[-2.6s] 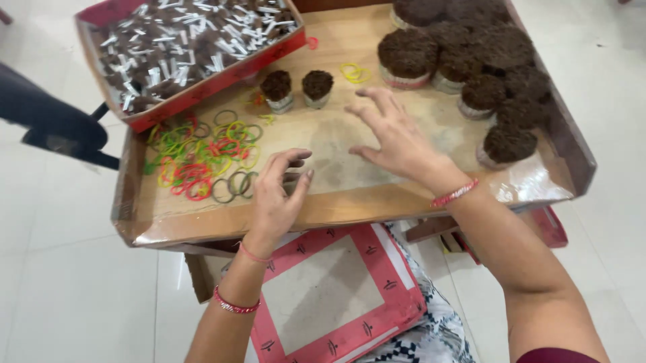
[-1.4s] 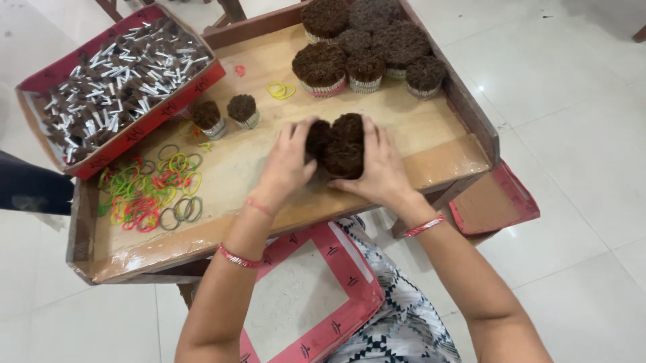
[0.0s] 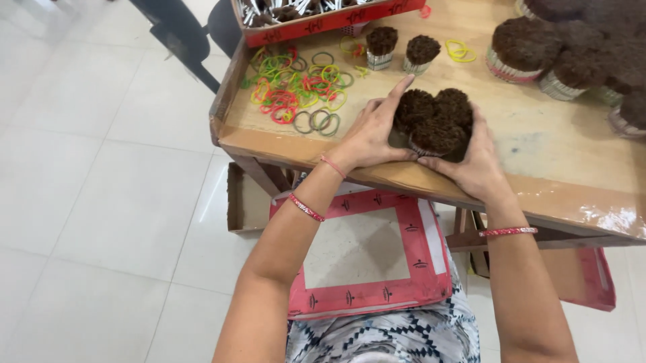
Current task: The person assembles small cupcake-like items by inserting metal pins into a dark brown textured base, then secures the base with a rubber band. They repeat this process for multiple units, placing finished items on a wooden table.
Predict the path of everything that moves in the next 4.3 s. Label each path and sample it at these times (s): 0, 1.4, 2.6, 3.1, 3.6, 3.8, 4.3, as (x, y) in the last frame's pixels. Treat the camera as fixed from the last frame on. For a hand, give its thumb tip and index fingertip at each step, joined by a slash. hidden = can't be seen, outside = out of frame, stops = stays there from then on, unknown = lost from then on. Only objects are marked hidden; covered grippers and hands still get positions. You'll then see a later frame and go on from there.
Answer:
bunch of brown-topped cupcake-like bundles: (434, 121) (459, 116) (441, 121) (455, 115) stops
yellow rubber band: hidden (458, 215) hidden (500, 129) (472, 198) (461, 210) (450, 113)
left hand: (410, 158)/(410, 75) (398, 221)/(424, 222) (454, 89)/(454, 73) (495, 111)/(499, 84) (460, 207)/(464, 181) (451, 219)/(447, 192) (390, 136)/(420, 107)
right hand: (423, 164)/(478, 102) (513, 227)/(506, 219) (462, 136)/(464, 112) (502, 130)/(493, 115) (490, 204)/(470, 186) (483, 217)/(463, 200) (478, 188)/(495, 123)

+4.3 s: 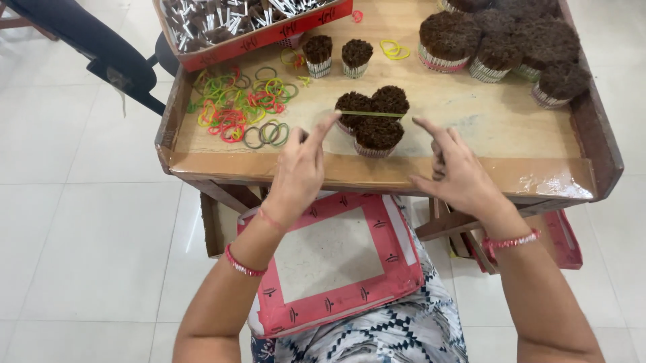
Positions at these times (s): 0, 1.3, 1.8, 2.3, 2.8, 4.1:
bunch of brown-topped cupcake-like bundles: (373, 118) (368, 115) (367, 119) (364, 120) (353, 116) (358, 117)
yellow rubber band: (371, 114) (366, 144) (365, 148) (364, 153) (353, 150) (342, 143)
left hand: (321, 145)/(340, 113) (322, 122)/(324, 103) (360, 152)/(333, 73) (363, 161)/(332, 83) (343, 159)/(318, 84) (331, 140)/(313, 112)
right hand: (414, 180)/(415, 116) (395, 148)/(404, 91) (371, 152)/(387, 92) (379, 160)/(381, 75) (365, 169)/(390, 101) (347, 146)/(382, 75)

